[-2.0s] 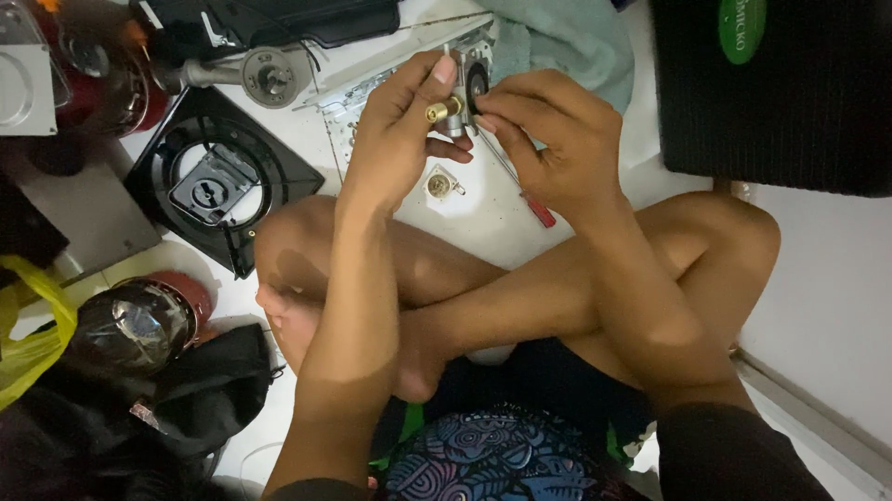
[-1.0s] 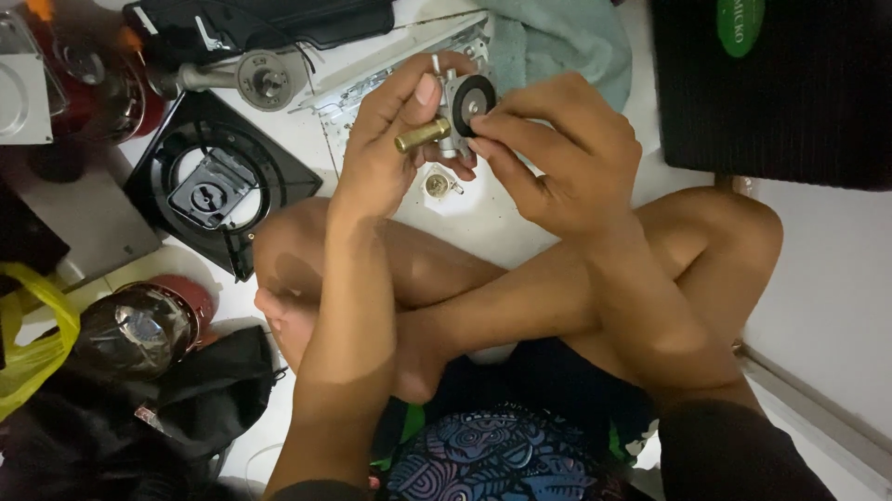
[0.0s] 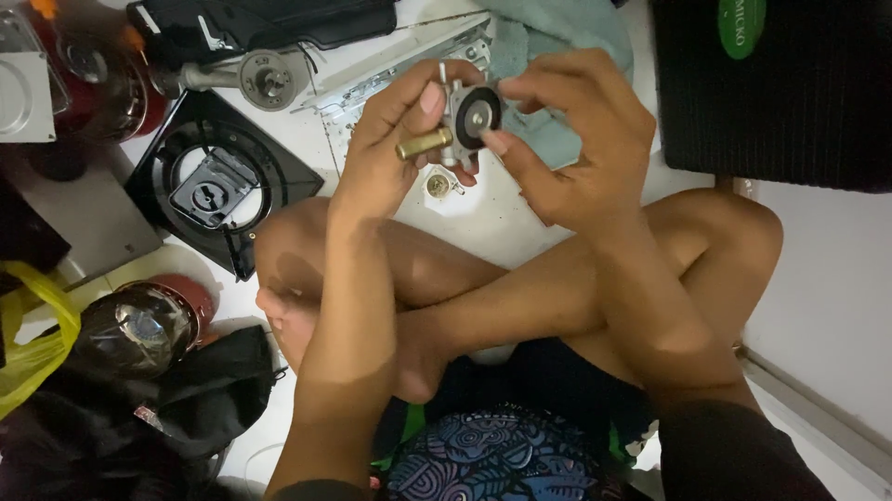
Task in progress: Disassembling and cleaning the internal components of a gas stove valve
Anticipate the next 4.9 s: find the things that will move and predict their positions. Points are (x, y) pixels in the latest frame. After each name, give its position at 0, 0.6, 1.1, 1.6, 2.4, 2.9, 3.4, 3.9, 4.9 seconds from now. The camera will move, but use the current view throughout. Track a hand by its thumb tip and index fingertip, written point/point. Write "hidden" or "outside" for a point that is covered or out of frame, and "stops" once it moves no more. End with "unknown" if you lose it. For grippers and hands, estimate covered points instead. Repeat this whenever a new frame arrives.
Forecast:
metal gas valve with brass stem and black diaphragm: (464, 118) (464, 122) (469, 124) (473, 128) (472, 133) (473, 135) (481, 151) (482, 153) (485, 146)
left hand: (436, 95)/(475, 77) (438, 119)/(472, 82) (450, 128)/(477, 87) (452, 134)/(480, 91) (455, 143)/(479, 97) (465, 152)/(483, 106) (453, 167)/(489, 118) (459, 185)/(478, 125) (467, 185)/(481, 127)
right hand: (482, 133)/(505, 88) (467, 148)/(503, 93) (474, 145)/(509, 102) (477, 148)/(516, 106) (471, 156)/(512, 111) (461, 165)/(507, 120) (468, 194)/(531, 127) (460, 194)/(522, 130) (468, 189)/(540, 170)

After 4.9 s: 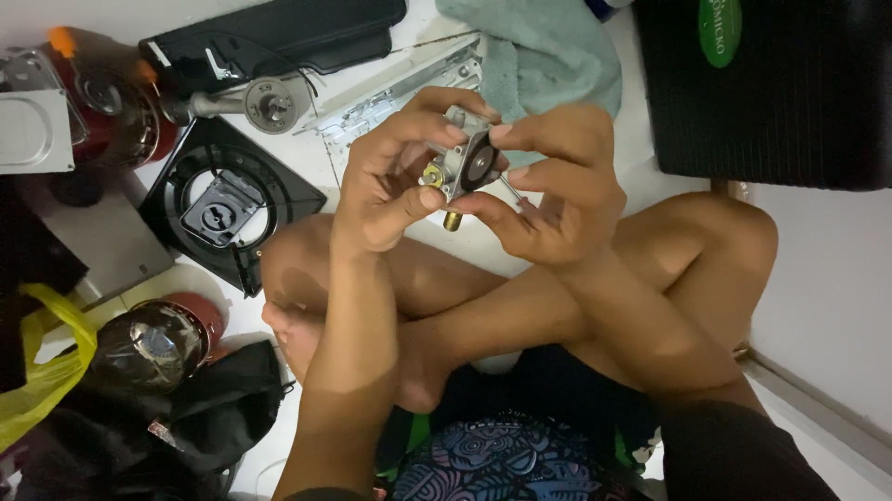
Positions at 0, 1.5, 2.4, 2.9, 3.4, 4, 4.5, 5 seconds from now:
metal gas valve with brass stem and black diaphragm: (464, 159) (464, 143) (459, 123) (483, 102) (484, 88) (458, 103) (459, 127) (459, 128)
left hand: (448, 197)/(458, 141) (427, 147)/(458, 99) (409, 99)/(464, 123) (413, 119)/(495, 116) (443, 126)/(450, 76) (456, 143)/(450, 57) (475, 169)/(466, 81) (474, 169)/(465, 81)
right hand: (452, 199)/(517, 179) (472, 188)/(482, 155) (463, 167)/(479, 84) (505, 122)/(504, 68) (493, 122)/(516, 63) (488, 129)/(494, 95) (484, 146)/(481, 132) (488, 149)/(481, 135)

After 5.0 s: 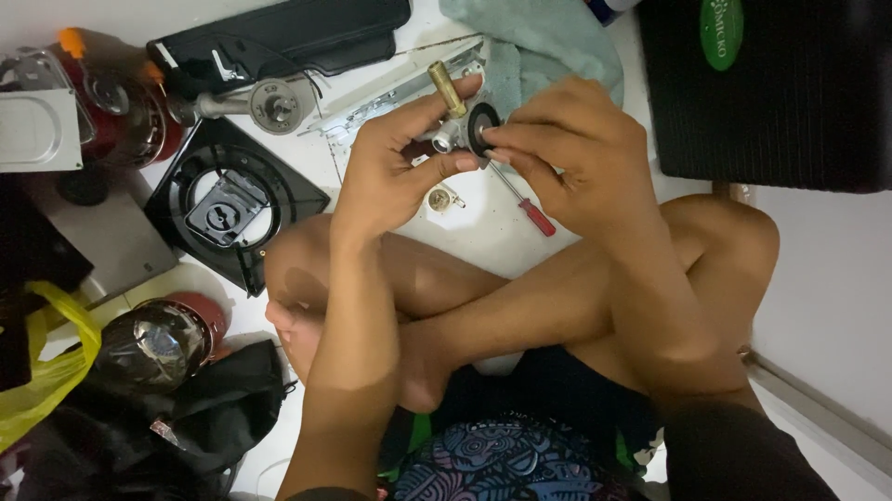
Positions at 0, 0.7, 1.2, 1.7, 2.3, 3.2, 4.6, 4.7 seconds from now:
metal gas valve with brass stem and black diaphragm: (467, 131) (464, 128) (461, 122) (466, 129) (467, 136) (464, 135) (455, 144) (456, 145)
left hand: (481, 172)/(473, 85) (476, 164)/(471, 89) (473, 154)/(466, 88) (471, 160)/(473, 92) (471, 170)/(476, 101) (463, 164)/(474, 104) (446, 185)/(473, 113) (448, 186)/(476, 115)
right hand: (495, 151)/(488, 138) (496, 147)/(488, 132) (491, 142)/(484, 130) (500, 144)/(495, 120) (493, 144)/(493, 132) (492, 140)/(490, 131) (475, 156)/(474, 142) (476, 154)/(477, 141)

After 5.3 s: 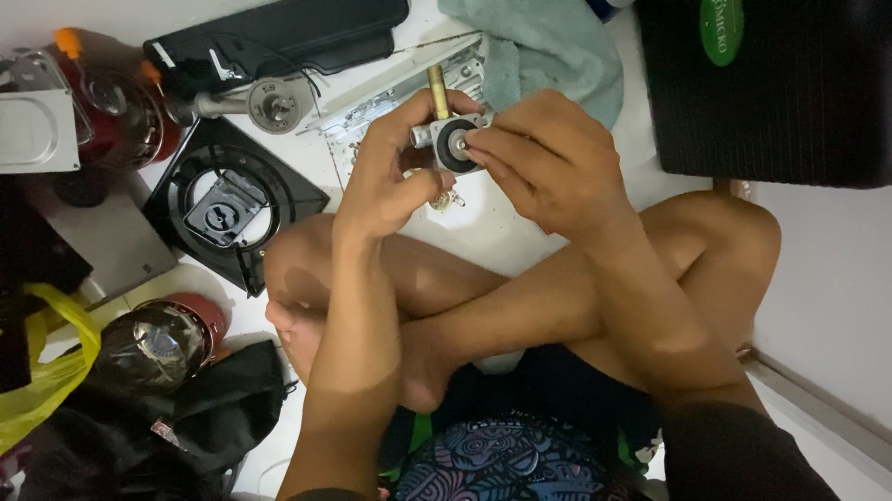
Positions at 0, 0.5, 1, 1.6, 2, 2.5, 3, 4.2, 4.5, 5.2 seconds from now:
metal gas valve with brass stem and black diaphragm: (452, 142) (450, 143) (449, 140) (450, 138) (449, 131) (452, 125) (455, 118) (463, 121) (459, 121) (451, 147)
left hand: (439, 189)/(474, 113) (436, 186)/(474, 115) (439, 180)/(475, 112) (433, 172)/(473, 114) (437, 159)/(468, 111) (436, 156)/(466, 105) (452, 153)/(467, 107) (458, 165)/(472, 107) (454, 169)/(472, 105) (432, 206)/(467, 111)
right hand: (475, 148)/(470, 137) (471, 147)/(465, 137) (471, 147)/(465, 136) (468, 156)/(462, 141) (465, 159)/(461, 142) (479, 139)/(469, 125) (486, 126)/(477, 114) (496, 121)/(489, 116) (493, 127)/(487, 116) (473, 161)/(474, 151)

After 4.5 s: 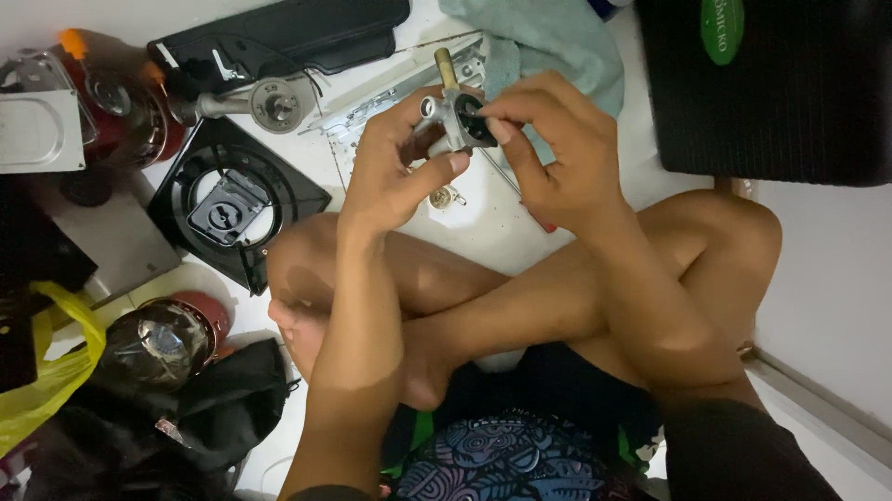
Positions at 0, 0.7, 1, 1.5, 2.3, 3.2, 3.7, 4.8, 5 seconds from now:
metal gas valve with brass stem and black diaphragm: (460, 120) (452, 145) (459, 145) (462, 133) (464, 132) (460, 127) (463, 134) stops
left hand: (454, 168)/(472, 104) (433, 204)/(467, 110) (439, 196)/(477, 133) (444, 164)/(462, 154) (451, 165)/(461, 156) (453, 159)/(460, 150) (443, 165)/(459, 155) (451, 178)/(471, 146) (456, 178)/(475, 144)
right hand: (494, 126)/(487, 114) (474, 159)/(475, 149) (478, 157)/(479, 150) (493, 135)/(488, 132) (490, 152)/(493, 133) (494, 140)/(489, 126) (494, 145)/(497, 126) (491, 164)/(495, 142) (493, 158)/(494, 138)

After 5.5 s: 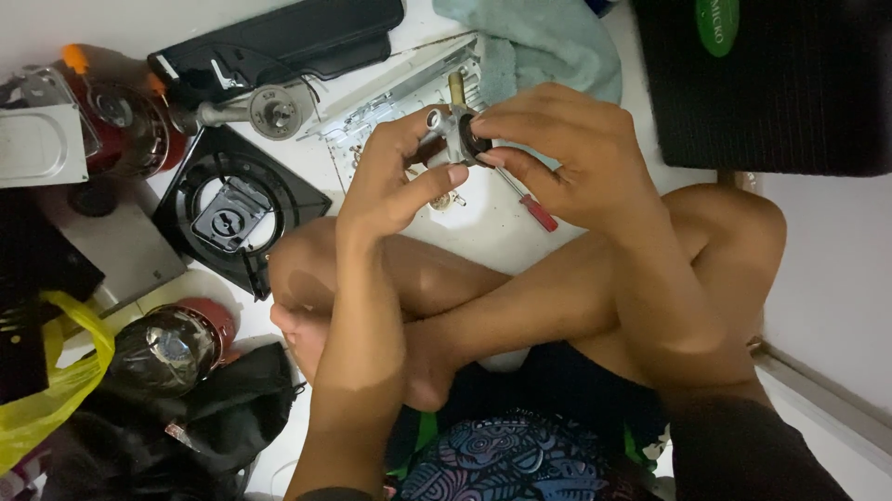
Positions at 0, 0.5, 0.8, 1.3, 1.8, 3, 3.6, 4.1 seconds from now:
metal gas valve with brass stem and black diaphragm: (459, 136) (460, 137) (460, 138) (460, 137) (463, 114) (446, 128) (457, 144) (463, 153)
left hand: (457, 178)/(468, 140) (457, 179)/(471, 137) (457, 180)/(470, 133) (464, 182)/(474, 130) (485, 153)/(451, 82) (439, 173)/(445, 81) (454, 189)/(452, 110) (471, 193)/(454, 153)
right hand: (486, 156)/(479, 130) (485, 155)/(479, 133) (484, 162)/(481, 134) (486, 156)/(481, 130) (506, 135)/(489, 105) (487, 154)/(480, 120) (471, 171)/(491, 120) (470, 163)/(498, 126)

